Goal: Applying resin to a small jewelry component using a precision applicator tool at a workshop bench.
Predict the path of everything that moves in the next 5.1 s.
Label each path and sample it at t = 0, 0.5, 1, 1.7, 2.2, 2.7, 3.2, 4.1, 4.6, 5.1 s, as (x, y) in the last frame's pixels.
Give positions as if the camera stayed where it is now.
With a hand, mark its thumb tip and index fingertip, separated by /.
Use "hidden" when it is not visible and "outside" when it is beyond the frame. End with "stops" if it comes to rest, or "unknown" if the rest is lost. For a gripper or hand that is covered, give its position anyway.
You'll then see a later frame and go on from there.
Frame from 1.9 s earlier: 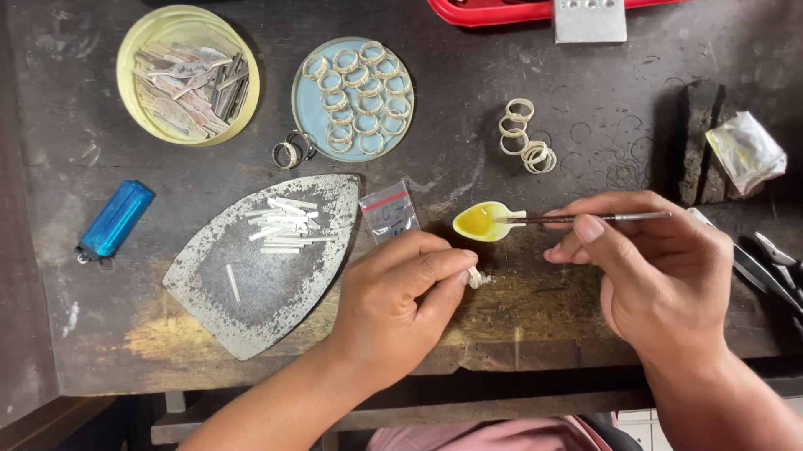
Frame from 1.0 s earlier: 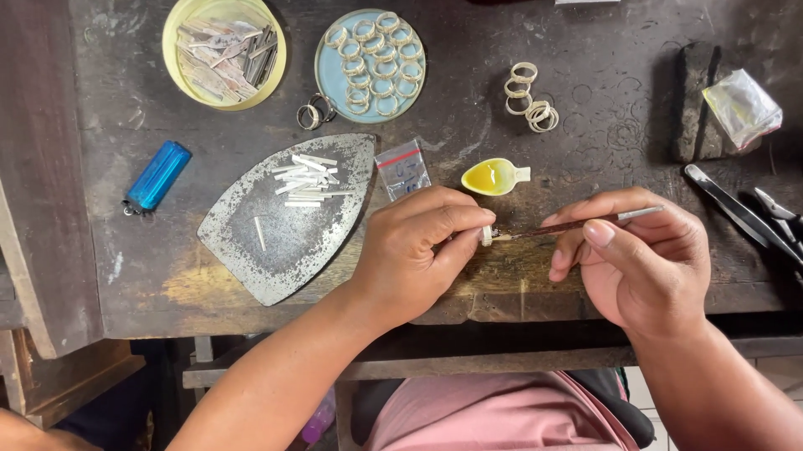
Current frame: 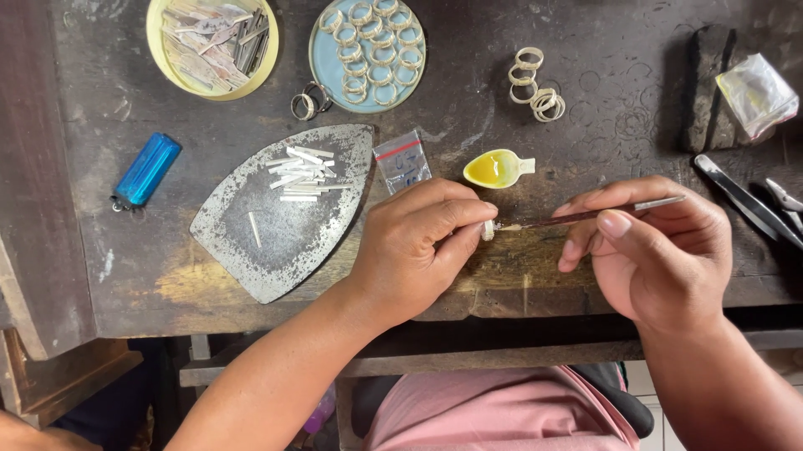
thin brown paintbrush: (587, 214) (584, 151) (577, 149) (591, 178) (570, 192) (569, 193) (584, 178) (587, 159) (576, 193) (570, 187)
silver ring: (488, 231) (480, 215) (479, 207) (478, 215) (479, 217) (478, 216) (480, 216) (484, 195) (469, 192) (469, 190)
left hand: (482, 215)/(493, 212) (471, 199)/(483, 194) (471, 195)/(479, 189) (468, 202)/(483, 195) (467, 203)/(487, 197) (471, 202)/(486, 196) (471, 202)/(486, 196) (484, 206)/(478, 197) (484, 208)/(467, 210) (483, 207)/(466, 209)
right hand: (605, 223)/(589, 214) (588, 149)/(578, 152) (576, 145)/(567, 148) (611, 176)/(588, 182) (584, 192)/(561, 184) (581, 196)/(560, 186) (600, 180)/(576, 169) (586, 162)/(579, 156) (600, 204)/(566, 189) (590, 200)/(560, 178)

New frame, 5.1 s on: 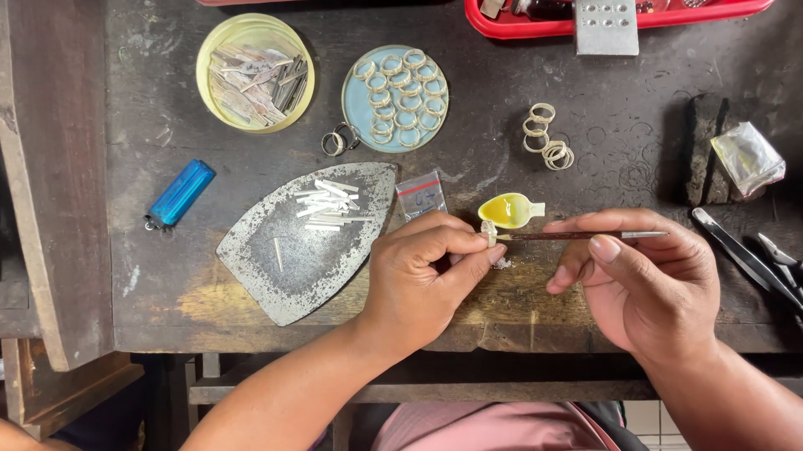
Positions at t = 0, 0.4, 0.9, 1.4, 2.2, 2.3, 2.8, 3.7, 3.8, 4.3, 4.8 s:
thin brown paintbrush: (581, 236) (579, 236) (579, 231) (579, 235) (627, 216) (624, 216) (624, 217) (636, 225) (625, 234) (594, 242) (580, 243)
right hand: (600, 249)/(572, 226) (600, 248)/(573, 228) (601, 244)/(573, 225) (598, 246)/(570, 228) (635, 218)/(623, 212) (631, 218)/(621, 212) (635, 218)/(622, 225) (653, 221)/(641, 223) (636, 229)/(637, 251) (591, 239)/(583, 236) (574, 241)/(571, 236)

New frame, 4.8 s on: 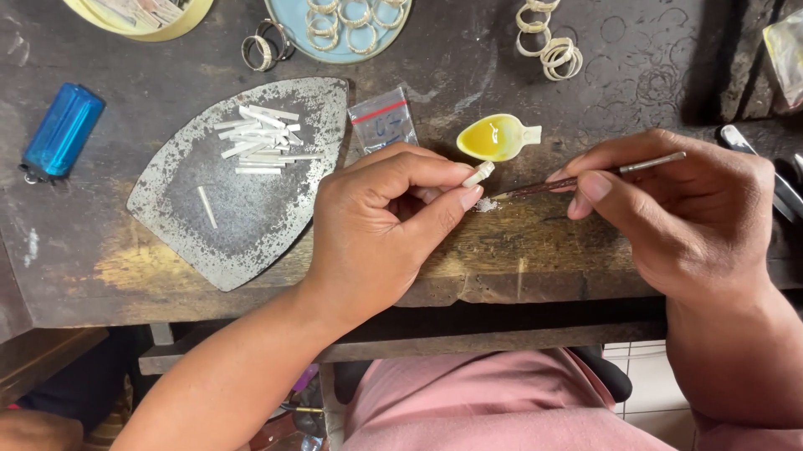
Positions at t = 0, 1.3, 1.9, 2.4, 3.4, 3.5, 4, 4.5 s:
thin brown paintbrush: (587, 177) (598, 174) (605, 173) (614, 165) (608, 174) (608, 174) (615, 171) (638, 196)
silver ring: (478, 174) (477, 174) (478, 174) (478, 174) (480, 176) (480, 176) (484, 185) (485, 225)
left hand: (474, 189)/(471, 181) (472, 187)/(472, 177) (473, 187)/(473, 177) (472, 187)/(472, 177) (475, 191)/(475, 180) (476, 189)/(476, 179) (477, 195)/(480, 182) (474, 213)/(496, 212)
right hand: (580, 174)/(576, 168) (593, 163)/(582, 170) (597, 163)/(588, 162) (612, 152)/(599, 156) (599, 163)/(586, 166) (598, 161)/(588, 165) (609, 162)/(595, 171) (667, 189)/(631, 192)

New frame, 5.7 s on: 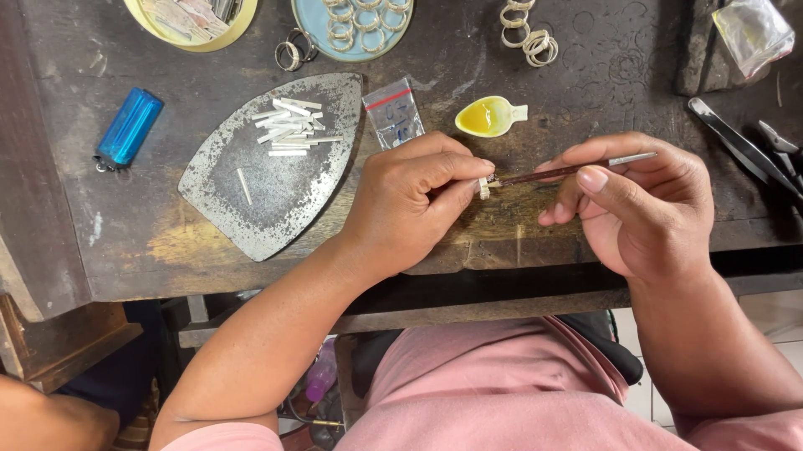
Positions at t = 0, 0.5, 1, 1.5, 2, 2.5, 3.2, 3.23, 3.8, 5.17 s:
thin brown paintbrush: (572, 169) (574, 172) (575, 175) (579, 181) (594, 164) (606, 152) (595, 150) (593, 151) (591, 155) hidden
silver ring: (483, 188) (484, 188) (485, 187) (486, 186) (489, 180) (477, 172) (483, 181) (482, 181) (482, 184) hidden
left hand: (481, 176)/(493, 171) (481, 176)/(493, 171) (482, 175)/(494, 170) (480, 176)/(495, 169) (482, 171)/(491, 167) (481, 182)/(470, 192) (491, 191)/(481, 196) (491, 191)/(481, 196) (491, 193)/(479, 203) unknown
right hand: (585, 178)/(566, 162) (588, 189)/(573, 164) (588, 193)/(580, 170) (585, 198)/(585, 186) (606, 180)/(600, 160) (637, 154)/(611, 145) (617, 152)/(591, 150) stops

